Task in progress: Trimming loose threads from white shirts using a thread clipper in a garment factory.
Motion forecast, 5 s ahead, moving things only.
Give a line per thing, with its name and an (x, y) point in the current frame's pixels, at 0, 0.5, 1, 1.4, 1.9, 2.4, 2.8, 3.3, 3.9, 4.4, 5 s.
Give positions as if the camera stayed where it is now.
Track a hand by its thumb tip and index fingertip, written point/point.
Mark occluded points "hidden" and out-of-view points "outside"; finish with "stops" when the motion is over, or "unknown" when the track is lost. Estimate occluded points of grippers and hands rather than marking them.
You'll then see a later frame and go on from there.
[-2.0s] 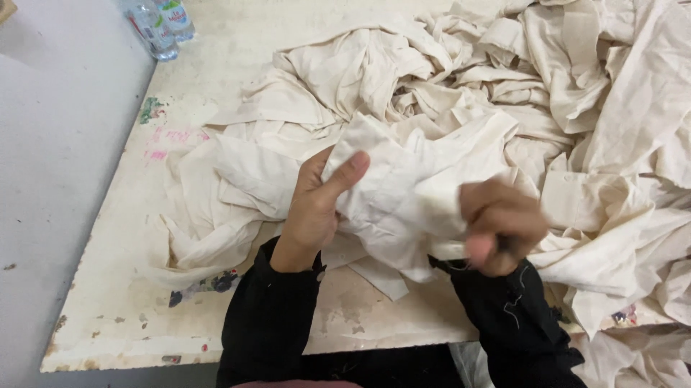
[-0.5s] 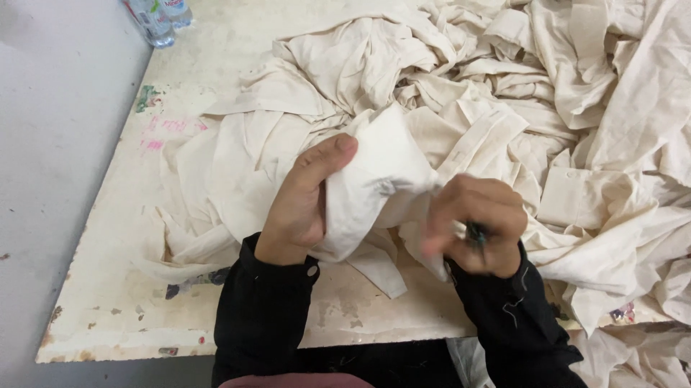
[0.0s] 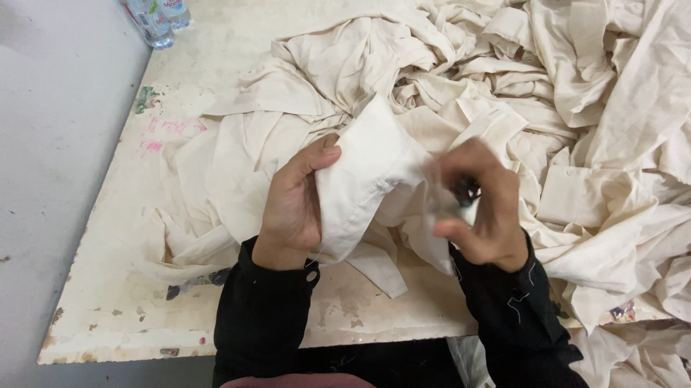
white shirt: (376, 181) (372, 181) (373, 182) (392, 183) (377, 186) (376, 179) (380, 177) (375, 189) (368, 188) (391, 190) (394, 179)
black and teal thread clipper: (466, 192) (429, 188) (435, 187) (477, 155) (441, 234) (412, 200) (410, 200) (453, 266) (424, 225) (462, 173) (501, 148)
left hand: (337, 150)/(336, 159) (338, 154)/(335, 163) (344, 158)/(339, 169) (373, 184)/(382, 193) (363, 159)/(372, 182) (364, 167)/(371, 186) (365, 167)/(371, 187) (360, 152)/(370, 179) (352, 143)/(360, 165) (407, 237)/(391, 194) (378, 183)/(371, 162)
right hand: (431, 226)/(430, 176) (412, 188)/(412, 181) (420, 190)/(421, 184) (431, 143)/(439, 142) (396, 223)/(397, 225) (392, 202)/(397, 185) (387, 197)/(388, 191) (400, 272)/(412, 253) (394, 187)/(386, 192) (428, 175)/(434, 156) (463, 135)/(461, 143)

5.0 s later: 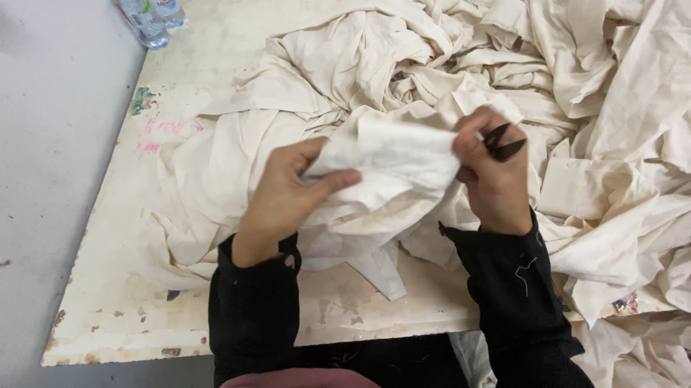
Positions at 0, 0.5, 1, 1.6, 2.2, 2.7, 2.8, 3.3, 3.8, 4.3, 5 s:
white shirt: (389, 178) (401, 175) (396, 174) (378, 178) (399, 215) (389, 192) (389, 192) (392, 199) (403, 208) (395, 200) (395, 207)
black and teal thread clipper: (497, 144) (482, 213) (459, 190) (430, 167) (441, 193) (444, 164) (437, 163) (441, 169) (443, 193) (436, 173) (439, 179)
left hand: (371, 183)/(364, 162) (411, 193)/(402, 191) (394, 188)/(402, 200) (351, 156)/(367, 177) (403, 180)/(412, 172) (369, 157)/(380, 160) (369, 158)/(380, 162) (379, 165)/(388, 165) (405, 181)/(411, 189) (385, 167)/(394, 176) (392, 178)/(402, 188)
right hand: (459, 132)/(457, 140) (428, 204)/(434, 179) (404, 185)/(419, 167) (410, 171)/(422, 145) (398, 167)/(404, 161) (426, 177)/(436, 147) (417, 166)/(427, 140) (423, 177)/(427, 158) (417, 164)/(410, 171) (410, 177)/(420, 155) (416, 182)/(419, 164)

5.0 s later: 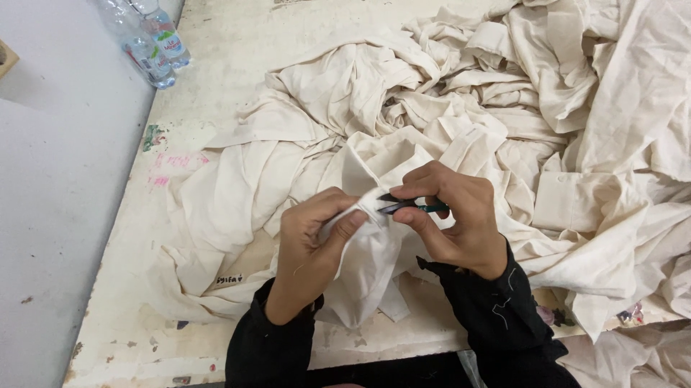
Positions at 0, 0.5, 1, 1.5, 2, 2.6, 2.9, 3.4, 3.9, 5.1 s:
white shirt: (373, 232) (377, 229) (363, 219) (345, 249) (303, 252) (323, 248) (332, 246) (332, 277) (335, 284) (364, 275)
black and teal thread clipper: (412, 205) (422, 203) (443, 204) (376, 353) (348, 289) (411, 295) (410, 303) (391, 321) (443, 282) (515, 330)
left hand: (368, 206)/(379, 214) (370, 216)/(377, 227) (300, 187)/(310, 192) (291, 280)/(254, 254) (246, 326)/(228, 292) (223, 337)/(211, 318) (341, 344)/(341, 330) (329, 349)/(336, 329) (302, 347)/(318, 316) (362, 348)/(379, 328)
right hand: (391, 208)/(395, 191) (399, 201)/(402, 198) (402, 191)/(403, 194) outside/(331, 363) (326, 297)/(315, 268) (409, 301)/(394, 278) (389, 289)/(383, 281) (365, 337)/(364, 333) (420, 270)/(420, 268) (497, 308)/(501, 298)

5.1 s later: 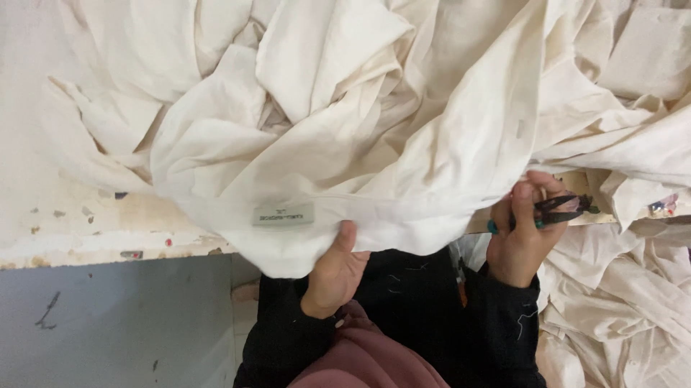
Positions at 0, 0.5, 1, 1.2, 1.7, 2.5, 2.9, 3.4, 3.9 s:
white shirt: (356, 140) (355, 133) (351, 136) (355, 133) (353, 136) (357, 139) (359, 137) (354, 134) (366, 120)
black and teal thread clipper: (540, 212) (547, 217) (479, 248) (491, 262) (481, 251) (460, 234) (461, 234) (505, 266) (510, 158)
left hand: (348, 227)/(371, 205) (322, 217)/(341, 196) (418, 275)/(410, 227) (414, 236)/(425, 200) (394, 222)/(373, 203) (394, 229)/(371, 212) (395, 241)/(386, 227) (391, 228)/(365, 203) (233, 195)/(327, 191)
right hand: (522, 187)/(532, 175) (519, 180)/(537, 169) (477, 198)/(455, 198) (471, 211)/(457, 212) (441, 235)/(429, 207) (438, 240)/(447, 212) (441, 233)/(447, 218) (460, 261)/(465, 256) (451, 157)/(453, 152)

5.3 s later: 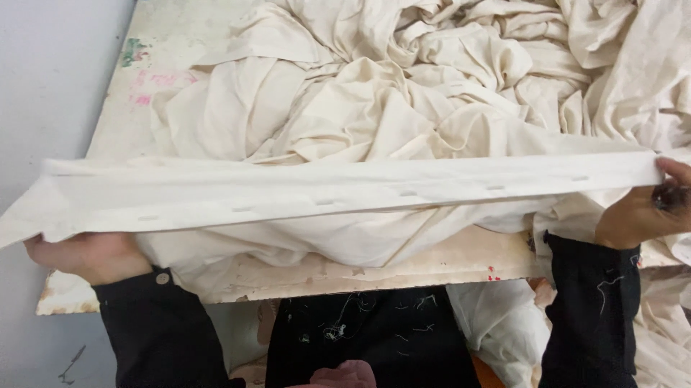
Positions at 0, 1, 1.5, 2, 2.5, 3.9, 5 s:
white shirt: (362, 178) (364, 167) (340, 177) (353, 177) (362, 176) (378, 178) (344, 208)
black and teal thread clipper: (669, 197) (474, 202) (471, 230) (455, 230) (472, 233) (474, 245) (479, 187)
left hand: (60, 189)/(54, 186) (340, 207)/(343, 180) (406, 221)/(403, 216) (423, 235)/(420, 231) (433, 240)/(430, 235) (451, 248)/(446, 248) (176, 270)/(189, 244)
right hand: (663, 175)/(661, 164) (433, 208)/(441, 208) (456, 236)/(460, 210) (440, 230)/(443, 211) (458, 233)/(454, 216) (464, 247)/(474, 236) (448, 183)/(454, 153)

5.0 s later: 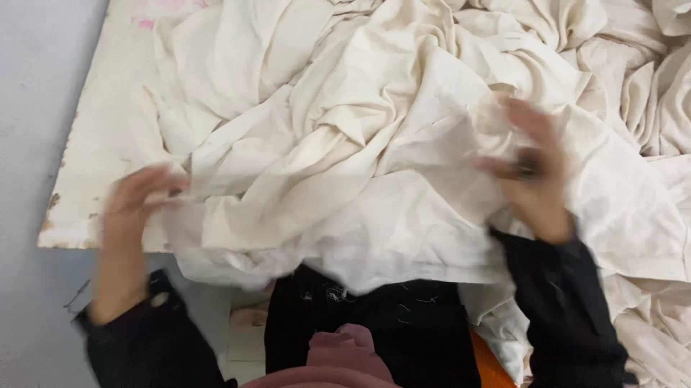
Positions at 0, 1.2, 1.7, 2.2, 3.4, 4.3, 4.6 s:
white shirt: (367, 172) (389, 99) (398, 90) (406, 96) (474, 52) (499, 56) (519, 43)
black and teal thread clipper: (527, 165) (422, 110) (423, 152) (477, 127) outside outside outside
left hand: (176, 221)/(192, 194) (363, 133)/(333, 91) (281, 95)/(269, 83) (268, 113)/(260, 108) outside outside/(477, 32) (525, 57)/(511, 7)
right hand: (489, 157)/(506, 121) (414, 116)/(400, 77) (413, 158)/(403, 129) (431, 126)/(422, 117) outside outside outside

